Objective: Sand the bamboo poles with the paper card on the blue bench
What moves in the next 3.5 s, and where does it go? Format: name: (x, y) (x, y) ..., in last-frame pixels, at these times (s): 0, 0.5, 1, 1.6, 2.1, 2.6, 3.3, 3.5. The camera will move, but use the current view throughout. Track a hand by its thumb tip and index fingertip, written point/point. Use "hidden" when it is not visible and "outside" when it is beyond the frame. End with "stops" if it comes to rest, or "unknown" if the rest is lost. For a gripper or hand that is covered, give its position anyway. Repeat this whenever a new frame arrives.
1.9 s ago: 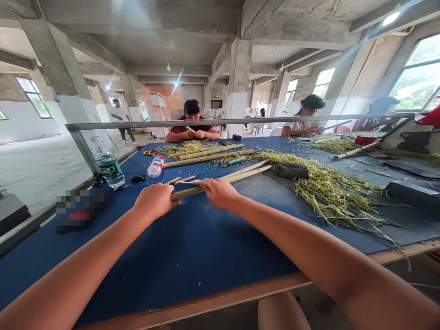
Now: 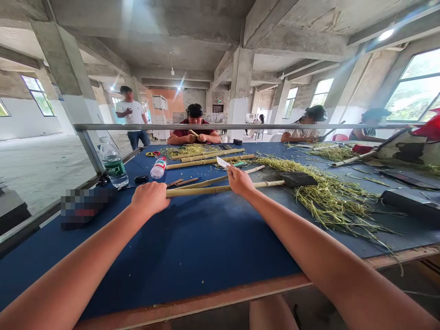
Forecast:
white paper sanding card: (224, 163) (202, 184) (206, 178) (219, 176) (227, 174) (220, 176) (209, 179) (211, 179)
bamboo pole: (214, 189) (218, 192) (208, 188) (202, 191) (191, 190) (189, 197) stops
bamboo pole: (212, 181) (222, 185) (207, 185) (202, 188) (191, 186) (189, 193) stops
left hand: (168, 198)/(163, 196) (176, 202)/(168, 202) (160, 203)/(163, 199) (169, 203)/(167, 202) (177, 198)/(163, 197) (171, 203)/(168, 202) stops
right hand: (229, 171)/(224, 168) (207, 190)/(200, 186) (212, 186)/(205, 185) (224, 180)/(221, 186) (229, 178)/(226, 183) unknown

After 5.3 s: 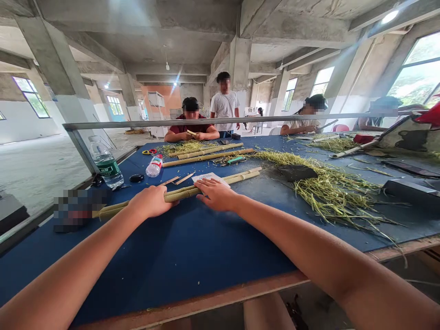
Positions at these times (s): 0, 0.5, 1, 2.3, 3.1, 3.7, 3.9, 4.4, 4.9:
white paper sanding card: (208, 179) (215, 175) (208, 177) (202, 179) (180, 188) (188, 184) (187, 186) (202, 169) (193, 182)
bamboo pole: (186, 194) (191, 193) (193, 192) (196, 193) (207, 186) (204, 185) (206, 185) (202, 193) (201, 195)
bamboo pole: (186, 191) (191, 189) (193, 189) (195, 189) (206, 182) (204, 180) (205, 180) (200, 187) (194, 191)
left hand: (177, 203)/(165, 200) (181, 202)/(163, 204) (179, 203)/(172, 204) (181, 202)/(169, 207) (172, 209)/(173, 202) (179, 207)/(170, 201) (177, 209)/(172, 200) (177, 210)/(170, 204) (182, 207)/(173, 208)
right hand: (198, 195)/(192, 185) (215, 179)/(214, 179) (212, 181)/(209, 183) (205, 182)/(204, 186) (187, 212)/(167, 214) (189, 203)/(175, 197) (193, 203)/(178, 202) (208, 177)/(199, 174) (200, 191)/(190, 185)

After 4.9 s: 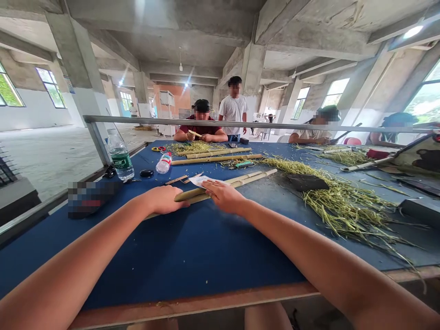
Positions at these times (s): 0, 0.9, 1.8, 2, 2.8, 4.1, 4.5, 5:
white paper sanding card: (201, 182) (212, 177) (211, 177) (211, 176) (205, 179) (222, 173) (205, 178) (210, 178)
right hand: (208, 191)/(198, 184) (217, 183)/(216, 185) (215, 184)/(212, 183) (215, 184)/(212, 182) (213, 186)/(206, 182) (228, 178)/(224, 180) (212, 186)/(205, 182) (214, 186)/(208, 182)

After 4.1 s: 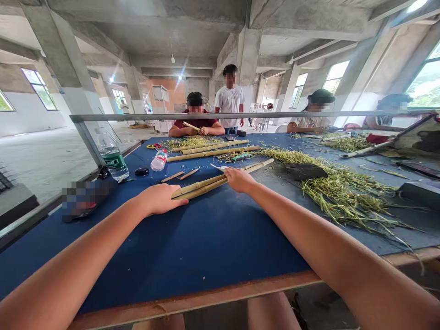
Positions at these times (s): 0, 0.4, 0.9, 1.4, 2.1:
white paper sanding card: (219, 168) (202, 174) (207, 174) stops
right hand: (226, 173)/(222, 174) (209, 181)/(202, 177) (212, 181)/(205, 177) stops

